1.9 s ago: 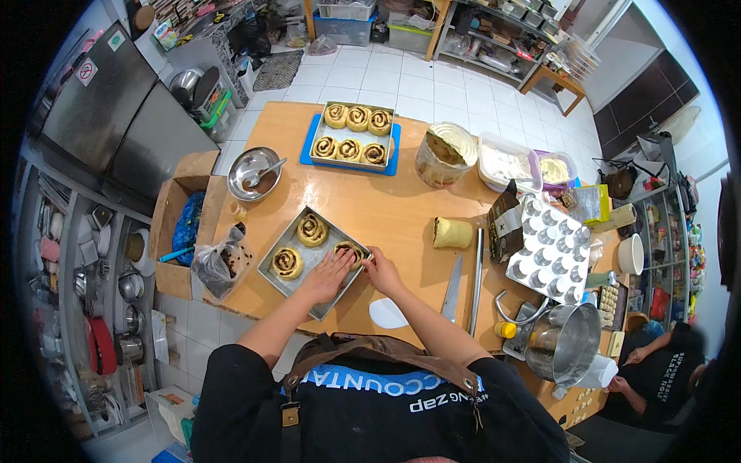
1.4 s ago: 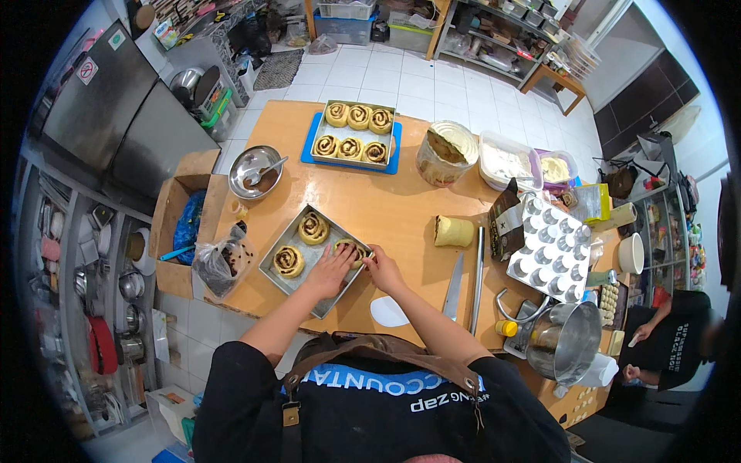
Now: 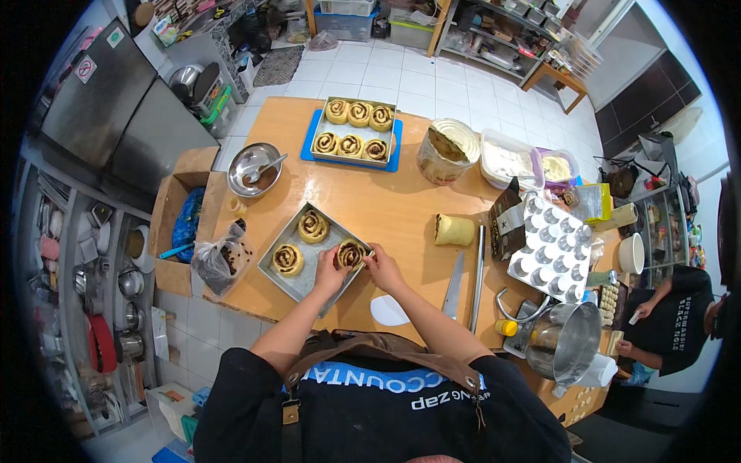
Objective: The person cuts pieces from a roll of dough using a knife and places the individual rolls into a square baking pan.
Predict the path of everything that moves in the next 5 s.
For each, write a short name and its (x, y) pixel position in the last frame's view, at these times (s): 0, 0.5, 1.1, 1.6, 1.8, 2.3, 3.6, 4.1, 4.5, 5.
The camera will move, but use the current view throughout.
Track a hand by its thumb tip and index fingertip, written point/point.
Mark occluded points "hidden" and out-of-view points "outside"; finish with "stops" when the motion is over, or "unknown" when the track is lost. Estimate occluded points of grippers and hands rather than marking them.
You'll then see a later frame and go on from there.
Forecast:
left hand: (350, 268)/(336, 246) (351, 248)/(342, 239) (348, 244)/(341, 236) (351, 243)/(342, 241) (349, 245)/(342, 243) (349, 243)/(336, 232) (354, 264)/(356, 240) (345, 287)/(367, 258) (347, 287)/(369, 257) (346, 276)/(360, 246)
right hand: (364, 258)/(367, 246) (364, 258)/(367, 246) (363, 257)/(367, 246) (364, 257)/(369, 245) (359, 257)/(364, 245) (348, 280)/(371, 258) (356, 280)/(379, 264) (354, 280)/(377, 265) (352, 280)/(376, 265) (414, 296)/(433, 282)

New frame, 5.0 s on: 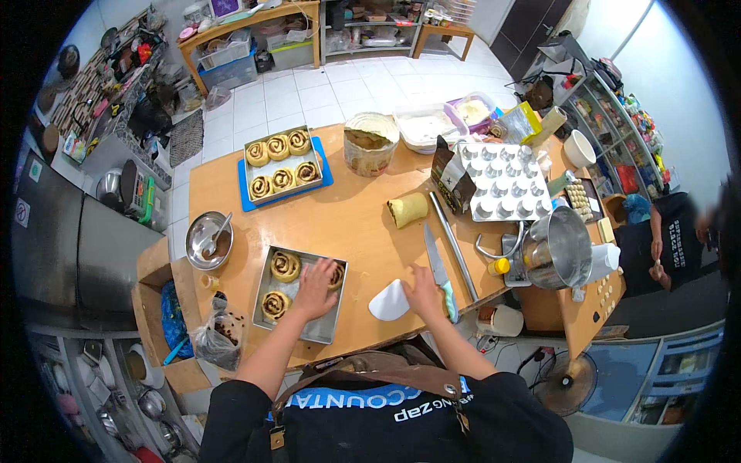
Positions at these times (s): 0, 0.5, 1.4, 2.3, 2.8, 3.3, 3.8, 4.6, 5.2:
knife with mint-green handle: (440, 273) (441, 280) (421, 218) (417, 219) (420, 217) (417, 220) (409, 222) (410, 226) (437, 268)
left hand: (335, 296)/(334, 264) (393, 243)/(378, 205) (404, 234)/(393, 204) (409, 228)/(397, 202) (400, 238)/(385, 201) (406, 230)/(396, 201) (405, 227)/(395, 202) (400, 228)/(392, 204) (400, 231)/(391, 206)
right hand: (404, 284)/(413, 263) (435, 294)/(444, 277) (424, 248)/(424, 219) (427, 246)/(421, 219) (428, 245)/(425, 216) (426, 250)/(422, 219) (420, 251)/(412, 223) (414, 248)/(411, 221) (440, 285)/(445, 265)

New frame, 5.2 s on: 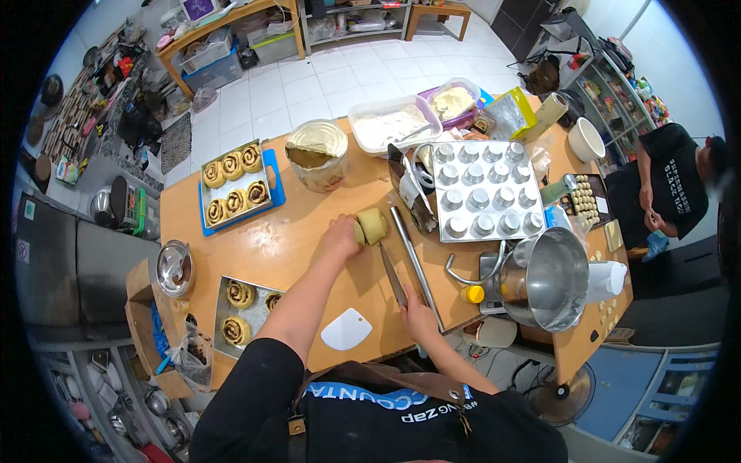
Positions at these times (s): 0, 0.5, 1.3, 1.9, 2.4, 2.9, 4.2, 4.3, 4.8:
knife with mint-green handle: (399, 292) (396, 299) (395, 311) stops
spiral dough roll: (357, 233) (334, 236) (261, 317) (285, 338) (286, 337) (287, 341) (296, 340) (293, 340) (285, 342)
left hand: (360, 249)/(351, 220) (340, 233)/(331, 224) (256, 314)/(264, 295) (291, 341)/(292, 329) (288, 342)/(286, 320) (284, 338)/(289, 328) (296, 359)/(297, 329) (295, 355)/(296, 330) (286, 352)/(293, 322)
right hand: (404, 309)/(410, 286) (399, 310)/(406, 289) (261, 337)/(254, 291) (296, 353)/(306, 308) (291, 367)/(297, 330) stops

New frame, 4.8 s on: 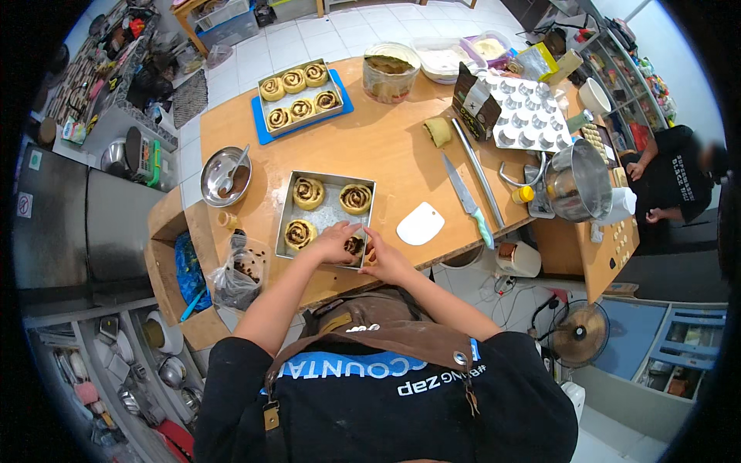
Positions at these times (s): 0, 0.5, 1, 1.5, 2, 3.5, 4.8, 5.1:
spiral dough roll: (352, 248) (349, 250) (348, 250) (348, 251) (348, 252) (335, 250) (344, 251) (346, 250)
left hand: (352, 259)/(360, 225) (343, 266)/(358, 235) (350, 249)/(349, 236) (357, 249)/(351, 234) (349, 246)/(343, 236) (353, 259)/(351, 236) (356, 268)/(363, 246) (360, 264)/(365, 238)
right hand: (361, 273)/(366, 228) (361, 273)/(367, 228) (362, 274)/(368, 228) (361, 273)/(368, 228) (362, 273)/(368, 227) (369, 252)/(361, 240) (365, 255)/(373, 247) (364, 251)/(372, 244)

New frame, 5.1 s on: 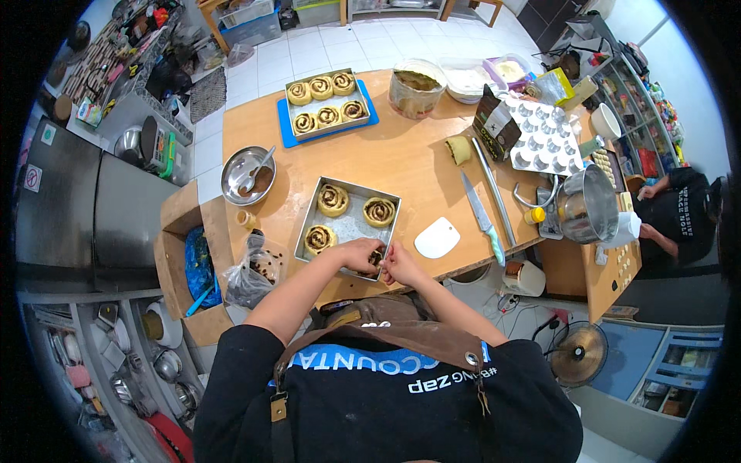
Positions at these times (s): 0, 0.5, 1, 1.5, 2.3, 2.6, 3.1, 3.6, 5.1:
spiral dough roll: (374, 258) (367, 263) (367, 265) (367, 262) (367, 271) (355, 268) stops
left hand: (375, 274)/(382, 249) (368, 262)/(374, 246) (375, 259)/(380, 248) (366, 260)/(367, 236) (357, 279)/(355, 246) (343, 279)/(347, 273) (314, 249)/(319, 234) (306, 247)/(290, 229) (312, 255)/(293, 236)
right hand: (380, 261)/(389, 254) (380, 261)/(388, 254) (379, 260)/(387, 253) (381, 259)/(384, 248) (376, 273)/(360, 267) (376, 244)/(372, 231) (400, 263)/(410, 259) (326, 249)/(312, 226) (333, 257)/(307, 243)

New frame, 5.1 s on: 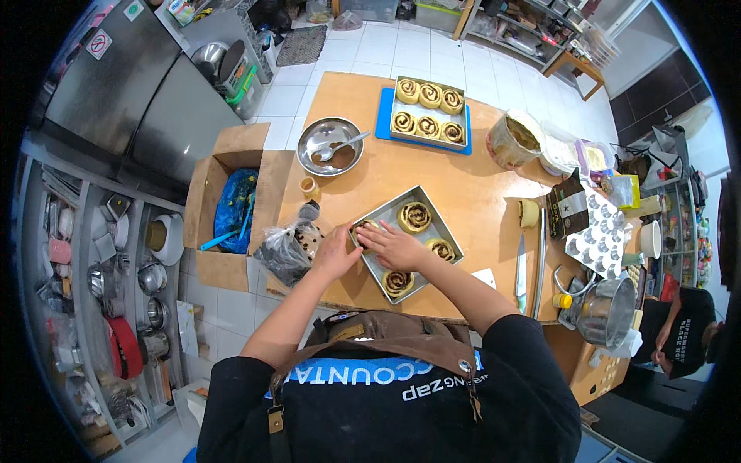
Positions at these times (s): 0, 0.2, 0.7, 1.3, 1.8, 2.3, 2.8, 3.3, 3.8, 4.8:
left hand: (360, 249)/(349, 224) (361, 249)/(350, 223) (360, 249)/(351, 223) (361, 249)/(352, 224) (359, 247)/(351, 223) (358, 249)/(351, 224) (395, 260)/(386, 223) (376, 218)/(379, 200) (355, 237)/(352, 223) (358, 239)/(357, 223)
right hand: (378, 260)/(360, 236) (373, 260)/(355, 236) (375, 260)/(365, 229) (371, 259)/(360, 231) (370, 262)/(356, 237) (378, 260)/(369, 230) (400, 236)/(408, 203) (428, 243)/(430, 229) (365, 253)/(370, 220) (359, 248)/(369, 233)

